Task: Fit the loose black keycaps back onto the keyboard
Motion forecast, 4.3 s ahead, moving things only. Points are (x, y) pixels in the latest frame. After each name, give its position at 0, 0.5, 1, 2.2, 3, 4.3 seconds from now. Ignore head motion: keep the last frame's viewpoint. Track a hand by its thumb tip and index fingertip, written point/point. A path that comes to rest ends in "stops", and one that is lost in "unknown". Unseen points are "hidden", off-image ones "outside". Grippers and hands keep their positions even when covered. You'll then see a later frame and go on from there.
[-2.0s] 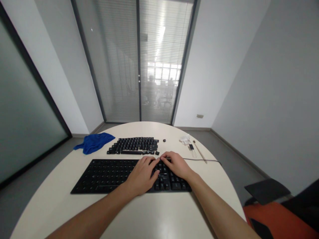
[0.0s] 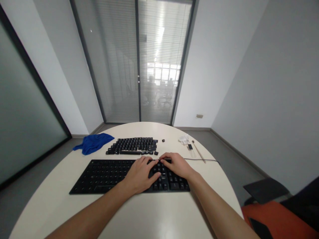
black keycap: (163, 141) (163, 141) (163, 141) (164, 144) (156, 154) (153, 158)
left hand: (159, 173)/(159, 162) (158, 172)/(157, 163) (158, 171)/(157, 163) (158, 172)/(157, 163) (152, 165)/(153, 157) (149, 164)/(155, 159)
right hand: (162, 161)/(159, 160) (168, 153)/(166, 153) (166, 151)/(166, 141) (167, 146)/(164, 143) (159, 157)/(154, 156) (156, 158)/(152, 157)

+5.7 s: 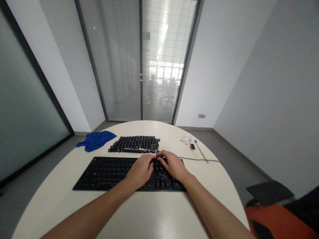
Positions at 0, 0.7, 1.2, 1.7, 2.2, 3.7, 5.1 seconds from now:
black keyboard: (134, 174) (134, 174) (134, 174) (141, 176) (149, 174) (146, 171) (146, 171)
black keycap: (158, 151) (158, 151) (158, 151) (158, 151) (158, 151) (161, 162) (161, 180)
left hand: (152, 163)/(157, 159) (155, 168)/(158, 162) (152, 168)/(158, 163) (159, 170)/(163, 161) (158, 172)/(159, 160) (150, 167)/(154, 159) (151, 168)/(154, 160)
right hand: (159, 159)/(157, 157) (161, 173)/(157, 160) (156, 196)/(155, 160) (168, 198)/(163, 163) (164, 167)/(169, 158) (162, 164)/(160, 162) (164, 186)/(159, 179)

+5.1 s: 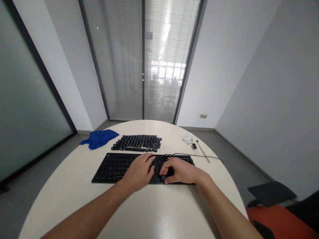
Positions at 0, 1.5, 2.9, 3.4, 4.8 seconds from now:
black keycap: (156, 150) (156, 150) (156, 150) (156, 151) (158, 167)
left hand: (153, 166)/(156, 158) (161, 174)/(158, 157) (157, 172)/(157, 158) (157, 172)/(157, 158) (155, 169)/(157, 168)
right hand: (166, 184)/(161, 177) (165, 178)/(162, 154) (163, 157)/(158, 154) (157, 156)/(155, 155) (159, 170)/(158, 168)

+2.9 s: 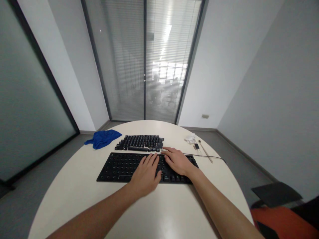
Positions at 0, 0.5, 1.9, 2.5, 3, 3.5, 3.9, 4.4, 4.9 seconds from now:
black keycap: (158, 150) (159, 150) (161, 167) (161, 174) stops
left hand: (160, 171)/(160, 158) (160, 171)/(160, 158) (158, 169)/(160, 167) (157, 178)/(161, 177) (159, 179)/(160, 178) (160, 180)/(159, 179) (159, 178)/(159, 177) (159, 176)/(161, 175) (160, 178)/(160, 178)
right hand: (166, 156)/(161, 154) (160, 155)/(157, 155) (162, 169)/(161, 168) (163, 176)/(161, 175) (163, 180)/(161, 177) stops

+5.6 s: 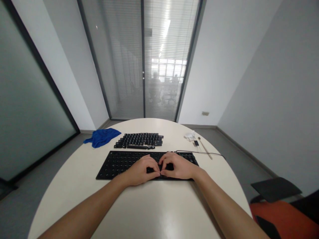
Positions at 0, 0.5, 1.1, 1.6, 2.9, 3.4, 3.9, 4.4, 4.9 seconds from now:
black keycap: (153, 147) (153, 147) (153, 147) (153, 147) (153, 147) (154, 148) (157, 149) (160, 150) (161, 150)
left hand: (160, 174)/(159, 177) (158, 170)/(159, 163) (159, 171)/(158, 155) (158, 172)/(159, 153) (156, 155)/(155, 151) (157, 157)/(156, 152) (158, 164)/(162, 151) (152, 158)/(153, 154) (153, 159)/(154, 154)
right hand: (162, 175)/(163, 175) (161, 177)/(157, 156) (161, 178)/(158, 156) (162, 178)/(157, 155) (163, 182)/(158, 160) (163, 181)/(157, 159) (163, 156)/(162, 146) (165, 154)/(163, 149) (161, 156)/(159, 153)

